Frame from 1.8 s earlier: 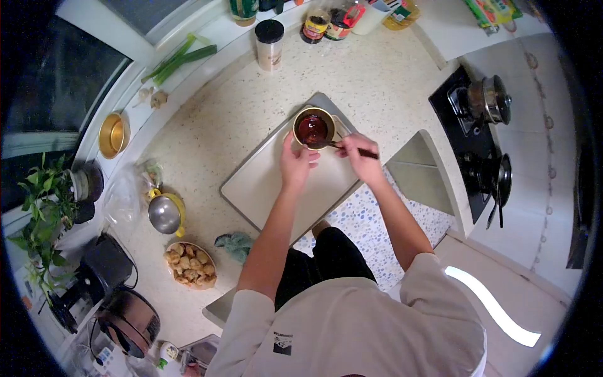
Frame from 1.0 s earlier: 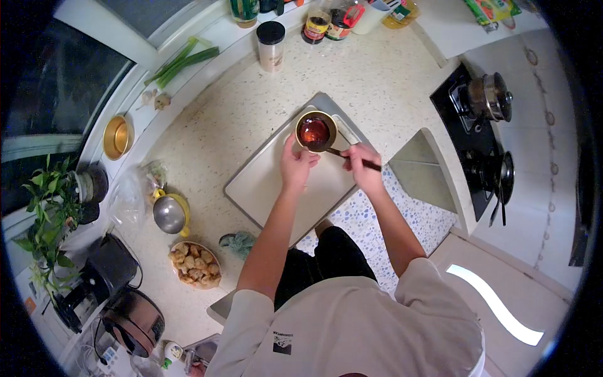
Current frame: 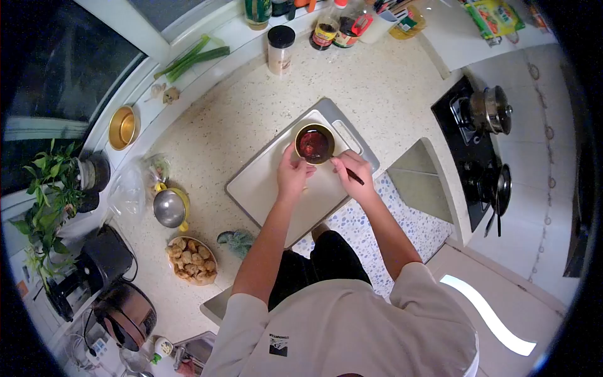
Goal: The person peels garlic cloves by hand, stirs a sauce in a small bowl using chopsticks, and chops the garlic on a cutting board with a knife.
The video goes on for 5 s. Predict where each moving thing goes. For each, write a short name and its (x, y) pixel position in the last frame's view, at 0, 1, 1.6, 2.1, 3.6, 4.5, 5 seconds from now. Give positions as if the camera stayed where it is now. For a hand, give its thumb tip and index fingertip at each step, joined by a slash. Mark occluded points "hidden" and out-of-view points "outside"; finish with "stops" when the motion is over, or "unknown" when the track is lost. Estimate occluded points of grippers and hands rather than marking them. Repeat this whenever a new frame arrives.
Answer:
pair of dark chopsticks: (342, 167) (345, 155) (343, 154) (345, 152) (315, 161) (322, 127) (325, 129)
left hand: (305, 159)/(295, 143) (305, 160)/(294, 144) (305, 159)/(294, 142) (305, 158)/(294, 142) (322, 172)/(317, 170) (314, 146)/(308, 140) (315, 144)/(311, 132)
right hand: (341, 156)/(338, 163) (339, 150)/(339, 153) (335, 152)/(336, 158) (346, 146)/(344, 152) (319, 206)/(323, 184) (341, 161)/(328, 151) (352, 163)/(344, 153)

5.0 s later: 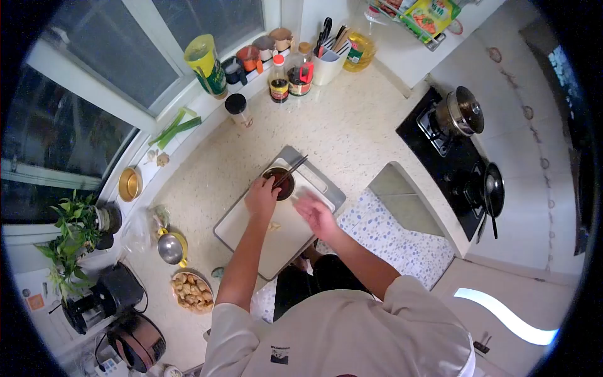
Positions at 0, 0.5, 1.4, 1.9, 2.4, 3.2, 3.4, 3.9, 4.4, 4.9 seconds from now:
kitchen knife with wooden handle: hidden (347, 54) (373, 22) (276, 214) (288, 248) (312, 241) (299, 242) (296, 245) stops
left hand: (277, 188)/(272, 179) (267, 220)/(266, 212) (265, 216)/(264, 211) (292, 263)/(292, 254) (299, 279)/(296, 281) (276, 239)/(272, 233) stops
right hand: (309, 200)/(305, 192) (355, 61)/(364, 57) (409, 13)/(413, 18) (326, 254)/(318, 241) (302, 282)/(308, 268) (321, 266)/(327, 263) (311, 266)/(318, 262) (307, 266)/(314, 261) stops

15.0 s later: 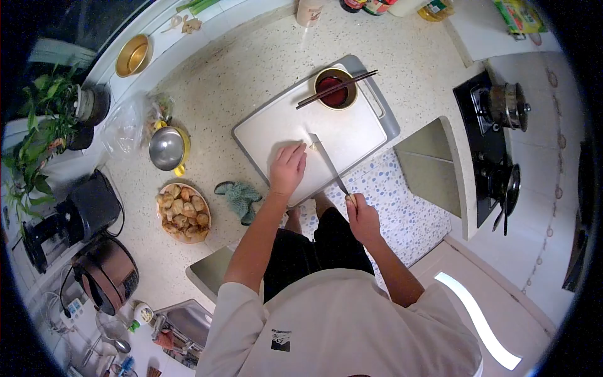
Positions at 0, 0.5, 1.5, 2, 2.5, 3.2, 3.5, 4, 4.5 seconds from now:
kitchen knife with wooden handle: (333, 169) (330, 172) (325, 172) (329, 172) (324, 174) (324, 175) (319, 170) (323, 175) (323, 176)
right hand: (347, 202)/(351, 198) (346, 204)/(351, 202) (342, 204)/(349, 204) (344, 205)/(349, 202) (339, 205)/(347, 204) (339, 207)/(345, 206) (334, 204)/(340, 203) (339, 207)/(345, 206) (339, 208)/(344, 206)

